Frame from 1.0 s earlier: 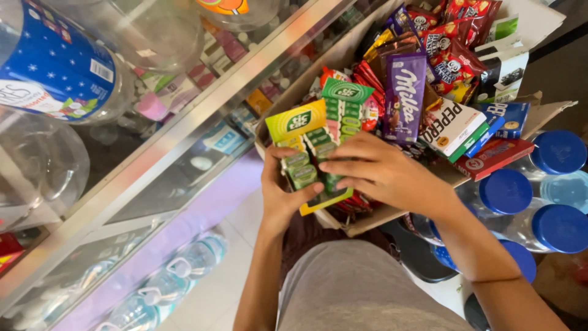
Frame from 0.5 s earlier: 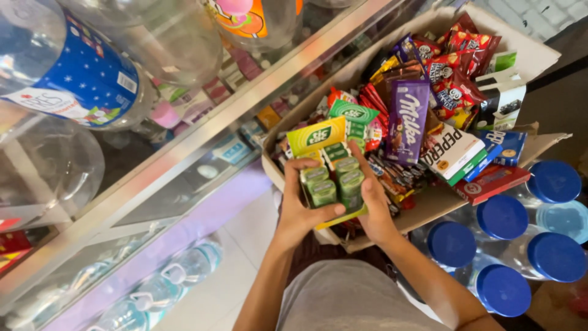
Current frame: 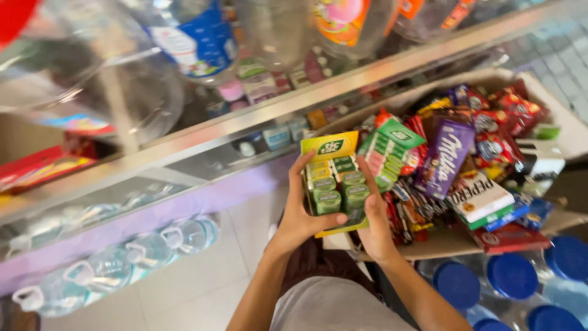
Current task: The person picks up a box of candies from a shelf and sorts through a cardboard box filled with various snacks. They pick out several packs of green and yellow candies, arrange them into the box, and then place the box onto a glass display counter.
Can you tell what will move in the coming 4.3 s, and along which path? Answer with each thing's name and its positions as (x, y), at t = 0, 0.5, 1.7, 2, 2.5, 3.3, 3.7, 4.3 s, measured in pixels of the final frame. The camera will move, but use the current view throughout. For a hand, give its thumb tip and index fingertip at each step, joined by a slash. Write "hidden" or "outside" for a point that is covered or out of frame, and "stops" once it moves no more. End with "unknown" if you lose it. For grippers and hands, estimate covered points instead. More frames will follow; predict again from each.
yellow Tic Tac display box: (334, 184) (252, 212) (360, 154) (365, 145) (346, 142) outside outside outside
green Tic Tac display box: (388, 154) (388, 154) (398, 170) (393, 161) (396, 161) (183, 172) (55, 221) outside
left hand: (346, 219)/(311, 153) (279, 249)/(216, 192) (365, 188)/(349, 133) (371, 180)/(352, 125) (354, 179)/(331, 121) outside outside outside
right hand: (374, 198)/(359, 161) (287, 215)/(271, 179) (430, 176)/(408, 173) (408, 174)/(405, 167) (409, 181)/(409, 153) (190, 180)/(167, 171) (27, 227)/(19, 218) outside

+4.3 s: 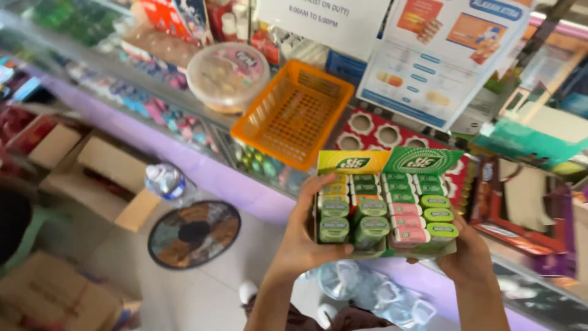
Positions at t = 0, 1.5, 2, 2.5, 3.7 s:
yellow Tic Tac display box: (352, 206) (132, 107) (151, 116) (156, 103) (140, 57)
green Tic Tac display box: (421, 204) (190, 136) (208, 143) (172, 112) (154, 56)
left hand: (352, 254)/(334, 177) (107, 137)/(137, 86) (149, 146)/(145, 91) (156, 139)/(139, 75) (126, 76)/(139, 57)
right hand: (461, 224)/(428, 197) (210, 156)/(222, 139) (227, 166)/(237, 164) (167, 147)/(202, 129) (129, 90)/(137, 51)

